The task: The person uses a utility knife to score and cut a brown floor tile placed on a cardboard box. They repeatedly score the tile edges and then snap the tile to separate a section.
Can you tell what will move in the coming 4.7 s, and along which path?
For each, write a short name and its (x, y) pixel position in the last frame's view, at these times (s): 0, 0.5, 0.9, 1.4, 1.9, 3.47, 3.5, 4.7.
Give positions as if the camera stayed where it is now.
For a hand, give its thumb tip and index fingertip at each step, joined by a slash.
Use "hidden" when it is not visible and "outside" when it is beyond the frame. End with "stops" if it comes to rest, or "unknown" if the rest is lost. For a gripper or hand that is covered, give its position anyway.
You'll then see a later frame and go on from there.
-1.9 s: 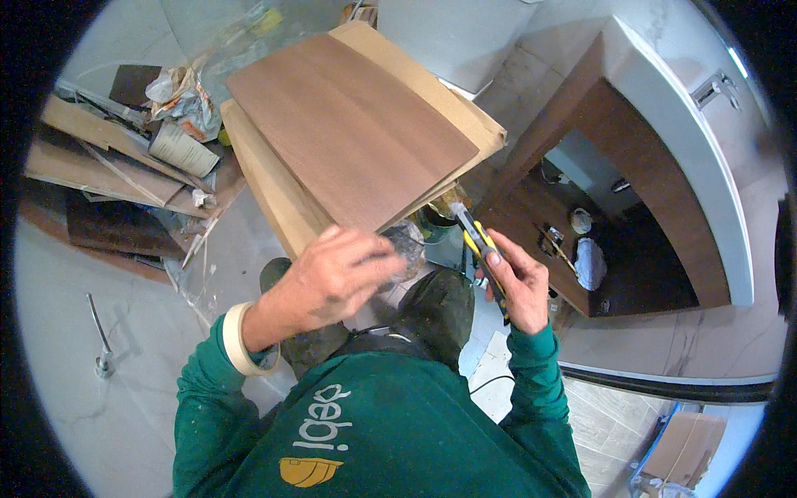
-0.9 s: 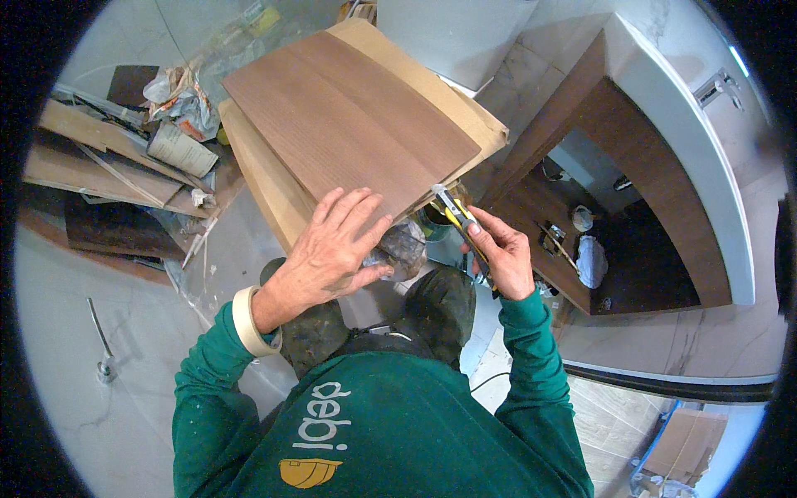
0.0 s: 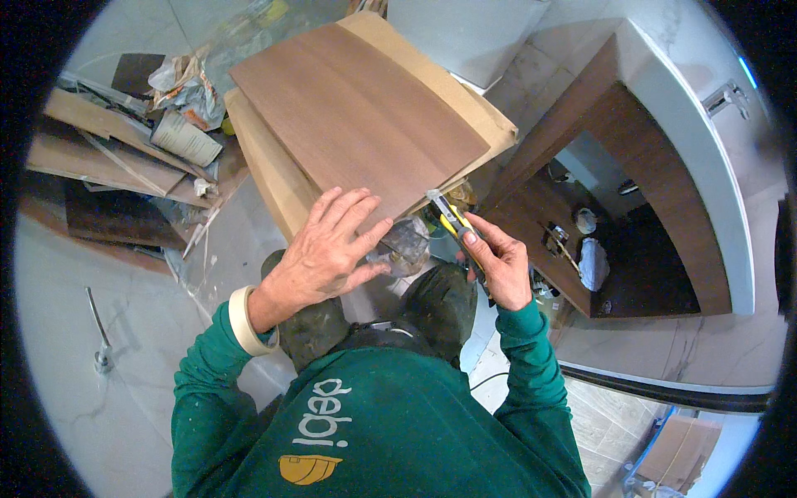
yellow and black utility knife: (456, 227) (421, 251) (428, 246) (427, 247) (412, 260) (507, 194) (508, 190) (506, 177)
left hand: (377, 269)/(387, 220) (364, 265)/(368, 216) (361, 260)/(361, 211) (361, 261)/(361, 212) (360, 259)/(360, 212) (415, 220)/(428, 178) (422, 214)/(435, 171) (406, 220)/(418, 171)
right hand: (465, 236)/(463, 218) (435, 268)/(434, 245) (440, 263)/(439, 241) (436, 265)/(436, 244) (425, 278)/(425, 254) (514, 208)/(511, 195) (516, 200)/(513, 188) (514, 176)/(507, 169)

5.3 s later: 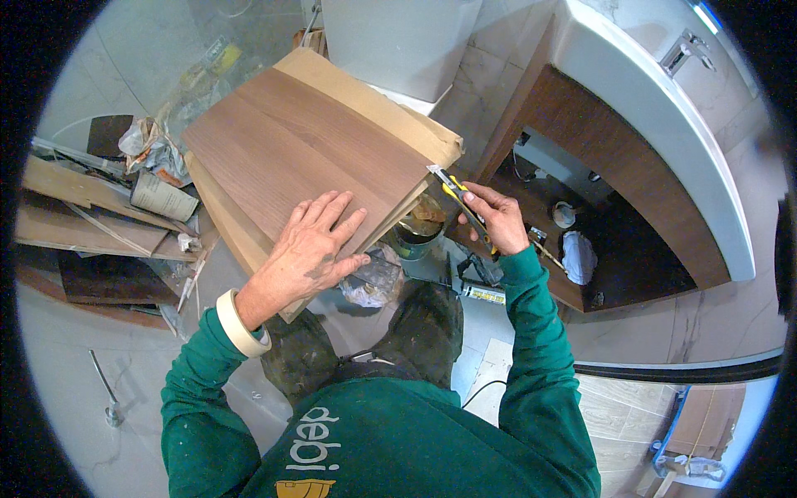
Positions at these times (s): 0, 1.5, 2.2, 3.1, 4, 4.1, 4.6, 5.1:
yellow and black utility knife: (456, 193) (448, 204) (414, 240) (424, 273) (397, 270) (393, 273) (382, 290) (384, 296)
left hand: (360, 262)/(361, 211) (354, 272)/(357, 233) (342, 277)/(351, 250) (337, 280)/(343, 255) (322, 295)/(312, 267) stops
right hand: (467, 192)/(462, 185) (457, 205)/(453, 197) (424, 252)/(422, 234) (437, 289)/(432, 269) (409, 284)/(407, 259) (406, 289)/(404, 264) (396, 307)/(393, 279) (399, 314)/(394, 285)

